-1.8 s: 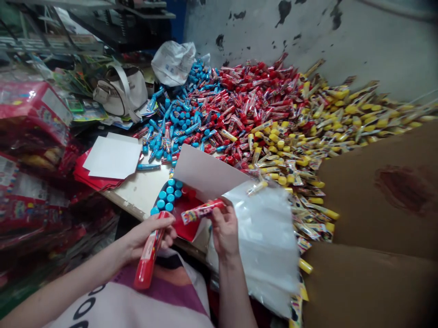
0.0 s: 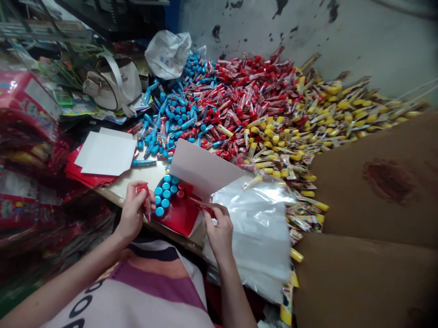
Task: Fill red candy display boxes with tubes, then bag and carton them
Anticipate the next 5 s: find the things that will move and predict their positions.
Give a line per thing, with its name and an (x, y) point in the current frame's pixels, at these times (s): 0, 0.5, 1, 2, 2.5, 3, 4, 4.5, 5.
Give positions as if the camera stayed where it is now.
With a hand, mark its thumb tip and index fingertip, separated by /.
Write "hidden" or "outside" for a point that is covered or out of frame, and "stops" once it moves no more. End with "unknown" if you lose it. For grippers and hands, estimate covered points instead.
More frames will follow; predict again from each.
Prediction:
clear plastic bag: (252, 232) (252, 232) (246, 219) (247, 225) (248, 227) (249, 226) (243, 229) (247, 227) (240, 225)
red candy tube: (203, 206) (190, 191) hidden hidden hidden hidden hidden hidden hidden
red candy tube: (144, 200) (158, 190) (177, 203) (183, 196) hidden hidden hidden (179, 202) (179, 202)
left hand: (147, 188)/(145, 186) (161, 190)/(163, 180) (175, 205)/(182, 199) (178, 204)/(181, 205) (183, 199)/(176, 195) (184, 203)/(177, 197) (186, 204)/(181, 199) (244, 216)/(250, 203) (240, 226)/(250, 215)
right hand: (205, 210)/(203, 206) (188, 201)/(186, 197) (251, 167)/(249, 167) (271, 223)/(279, 217) (270, 228)/(277, 222) (270, 229)/(275, 223) (276, 224)/(297, 223) (289, 193)/(295, 184) unknown

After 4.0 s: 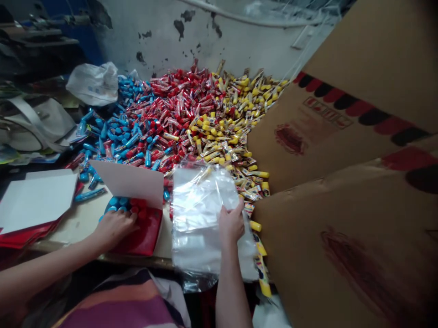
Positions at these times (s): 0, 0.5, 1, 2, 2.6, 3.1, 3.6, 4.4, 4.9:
red candy tube: hidden hidden hidden hidden hidden hidden hidden (192, 181) (146, 232)
red candy tube: hidden hidden hidden hidden hidden hidden hidden (196, 195) (177, 208)
red candy tube: hidden hidden hidden hidden hidden hidden hidden (132, 162) (71, 190)
red candy tube: hidden hidden hidden hidden hidden hidden hidden (128, 161) (65, 192)
left hand: (137, 222)/(133, 218) (198, 211)/(201, 198) (203, 222)/(208, 207) (205, 221)/(211, 208) (213, 222)/(217, 207) unknown
right hand: (225, 207)/(241, 199) (227, 176)/(230, 167) unknown

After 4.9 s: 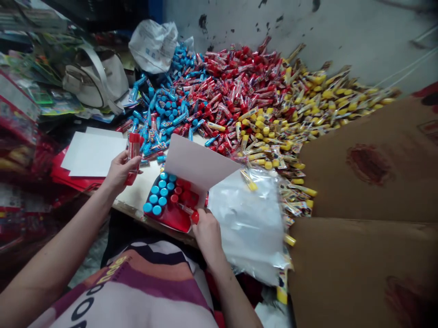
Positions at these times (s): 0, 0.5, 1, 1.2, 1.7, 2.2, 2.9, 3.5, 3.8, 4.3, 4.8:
red candy tube: (188, 211) (172, 200) (170, 199) (170, 199) (170, 199) (170, 199) hidden hidden hidden hidden hidden
red candy tube: (230, 200) (207, 209) (181, 218) (179, 216) (173, 217) (169, 209) (168, 208) (166, 208) (166, 208) (166, 208) hidden
red candy tube: (136, 155) (129, 168) (128, 179) (127, 182) (121, 185) (121, 185) (160, 209) (184, 216) (183, 214) (175, 207) hidden
red candy tube: (131, 155) (125, 168) (124, 179) (123, 182) (117, 186) (117, 185) (150, 190) (128, 186) (133, 191) (141, 198) (175, 215)
red candy tube: hidden hidden hidden hidden hidden hidden hidden (119, 214) (120, 219) (119, 232) (125, 256)
left hand: (142, 159)/(137, 158) (135, 172)/(130, 173) (133, 183)/(132, 181) (131, 185)/(130, 184) (125, 188)/(125, 187) (125, 189)/(124, 187) (155, 217)/(152, 211) (130, 199)/(136, 198) (133, 204)/(139, 202) (135, 213)/(142, 206) (139, 232)/(153, 211)
right hand: (196, 219)/(194, 212) (177, 202)/(176, 203) (179, 205)/(184, 210) (170, 209)/(179, 207) (179, 221)/(175, 217) (172, 211)/(167, 211) (160, 205)/(161, 199) (193, 218)/(192, 213) (184, 217)/(182, 213) (176, 214)/(174, 206) (186, 207)/(188, 200)

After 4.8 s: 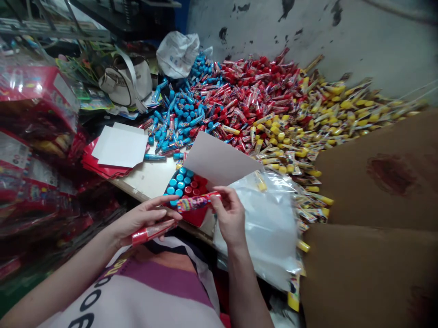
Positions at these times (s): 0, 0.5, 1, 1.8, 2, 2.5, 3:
red display box with open lid: (193, 190) (193, 190) (193, 190) (193, 190) (195, 190) (189, 196) (183, 189)
red candy tube: (197, 202) (184, 212) (179, 209) hidden hidden hidden hidden
red candy tube: (153, 232) (140, 218) (152, 214) (184, 206) (183, 206) (183, 206) hidden
left hand: (166, 213)/(176, 198) (146, 196)/(157, 188) (153, 188)/(165, 185) (180, 209)/(189, 201) (180, 210)/(188, 202) (177, 174)/(181, 175) unknown
right hand: (209, 195)/(209, 191) (179, 209)/(179, 205) (176, 214)/(176, 201) (197, 213)/(194, 201) (193, 215)/(188, 205) (205, 211)/(208, 202) (290, 146)/(289, 140)

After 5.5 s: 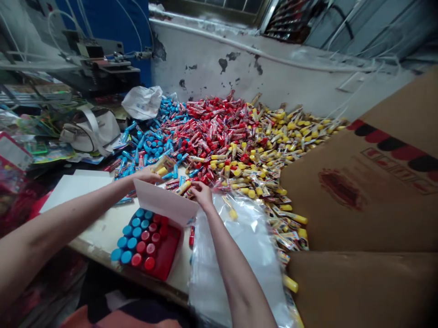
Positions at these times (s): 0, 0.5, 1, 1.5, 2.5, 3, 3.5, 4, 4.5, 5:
yellow candy tube: (185, 187) (218, 219) (174, 249) (184, 259) (176, 230) (171, 226) stops
yellow candy tube: (166, 165) (87, 187) (188, 289) (175, 319) (161, 235) (193, 245) (182, 229) (177, 233) (178, 231) (180, 229)
yellow candy tube: (160, 171) (82, 208) (166, 311) (146, 321) (143, 254) (139, 251) (133, 244) (145, 243) (180, 235) (169, 240)
yellow candy tube: (159, 165) (60, 191) (166, 289) (152, 301) (144, 229) (133, 233) (128, 225) (136, 230) (137, 232) (132, 233)
left hand: (164, 179)/(163, 175) (110, 224)/(113, 204) outside/(181, 278) outside/(172, 301) (152, 266)/(154, 254) (148, 257)/(146, 241) (133, 242)/(138, 236) (145, 244)/(147, 234) (144, 244)/(146, 237) (128, 237)/(129, 235)
right hand: (191, 188)/(192, 184) (226, 236)/(227, 232) (165, 295)/(168, 285) (184, 253)/(188, 244) (169, 235)/(168, 223) (191, 247)/(192, 242) (171, 235)/(173, 228) (169, 232)/(173, 222) (179, 236)/(184, 227) (168, 244)/(164, 234)

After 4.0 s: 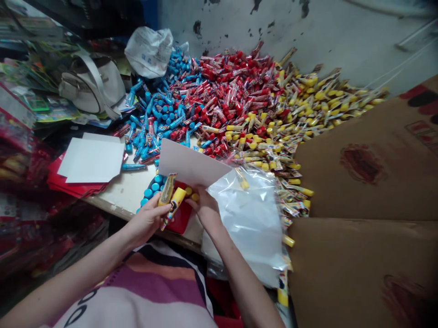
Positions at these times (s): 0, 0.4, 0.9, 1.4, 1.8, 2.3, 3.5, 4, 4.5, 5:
yellow candy tube: (174, 203) (204, 198) (189, 202) hidden hidden hidden hidden (184, 198) stops
yellow candy tube: (166, 191) (166, 193) (162, 194) (174, 201) (196, 201) hidden hidden (192, 202) stops
yellow candy tube: hidden hidden hidden hidden hidden hidden (228, 211) (190, 220) (184, 209) (183, 209)
yellow candy tube: hidden hidden hidden hidden hidden hidden hidden (123, 162) (124, 195) (148, 198)
left hand: (176, 204)/(174, 196) (172, 204)/(172, 198) (158, 197)/(156, 196) (177, 204)/(174, 195) (194, 207)/(199, 200) (193, 210)/(197, 203) unknown
right hand: (190, 195)/(193, 187) (203, 199)/(206, 192) (188, 205)/(184, 197) (187, 205)/(182, 194) (217, 216)/(213, 210) (235, 197)/(229, 192) (228, 203)/(226, 202) (192, 223)/(189, 216) (183, 212)/(182, 207) (180, 212)/(182, 201)

